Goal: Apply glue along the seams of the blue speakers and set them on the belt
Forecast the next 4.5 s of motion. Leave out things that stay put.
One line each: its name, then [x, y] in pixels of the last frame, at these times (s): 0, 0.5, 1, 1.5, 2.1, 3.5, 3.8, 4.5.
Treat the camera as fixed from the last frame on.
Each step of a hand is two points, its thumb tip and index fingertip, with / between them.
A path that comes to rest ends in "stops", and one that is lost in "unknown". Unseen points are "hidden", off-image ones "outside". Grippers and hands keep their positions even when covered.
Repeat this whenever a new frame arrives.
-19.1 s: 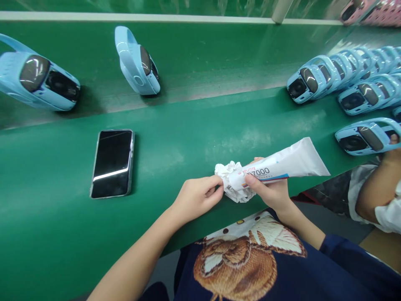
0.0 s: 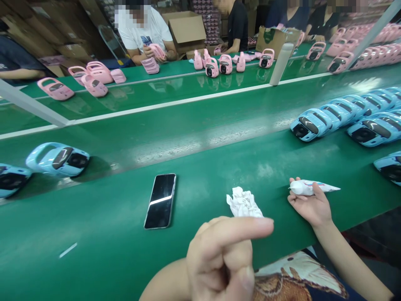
white glue tube: [312, 187] [312, 188] [311, 188] [311, 187] [312, 187] [365, 175] [360, 186] outside
left hand: [252, 273]/[267, 222] [262, 262]/[260, 196] [278, 273]/[249, 181] [252, 263]/[254, 175] [191, 199]/[237, 160] unknown
right hand: [312, 182]/[299, 179] [312, 182]/[299, 179] [313, 182]/[299, 179] [313, 182]/[299, 179] [313, 182]/[299, 179] [359, 160]/[346, 156] [348, 176]/[339, 167] outside

